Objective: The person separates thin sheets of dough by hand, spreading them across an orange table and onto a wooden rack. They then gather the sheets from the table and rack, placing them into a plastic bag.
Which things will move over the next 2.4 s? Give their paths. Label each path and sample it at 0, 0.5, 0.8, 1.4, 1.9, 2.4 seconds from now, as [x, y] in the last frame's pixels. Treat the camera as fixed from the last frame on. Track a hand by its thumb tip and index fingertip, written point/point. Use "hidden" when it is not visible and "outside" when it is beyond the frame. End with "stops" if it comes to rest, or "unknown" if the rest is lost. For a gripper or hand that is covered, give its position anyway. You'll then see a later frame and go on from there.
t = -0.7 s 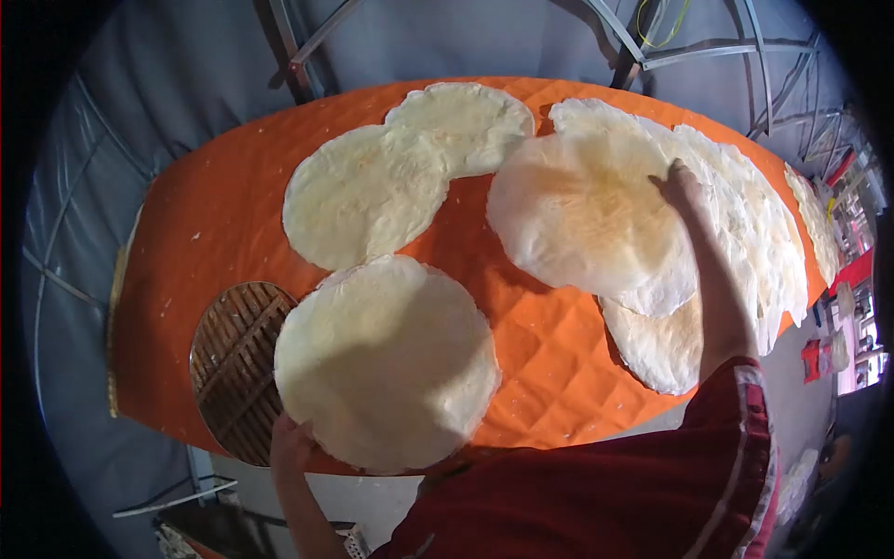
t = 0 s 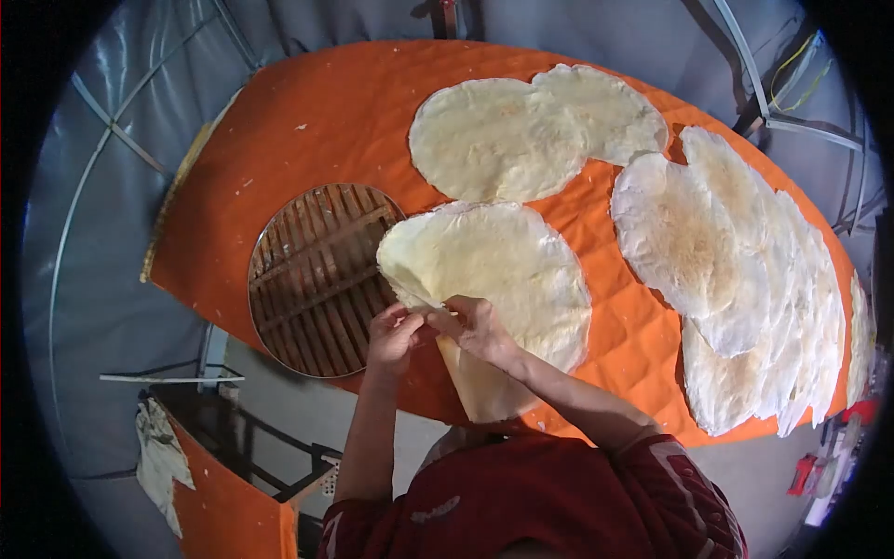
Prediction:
thin round dough sheet: [492, 286] [575, 248] [646, 312] [660, 321] hidden hidden
thin round dough sheet: hidden [438, 296] [423, 310] [465, 295] [641, 285] [658, 298]
left hand: [420, 314]/[422, 301] [332, 293]/[335, 283] [315, 300]/[331, 292] [337, 336]/[387, 310] [332, 331]/[371, 310] [362, 345]/[382, 333]
right hand: [434, 321]/[440, 315] [683, 274]/[675, 269] [746, 346]/[743, 350] [430, 404]/[447, 341] [730, 339]/[721, 337] [540, 221]/[536, 200]

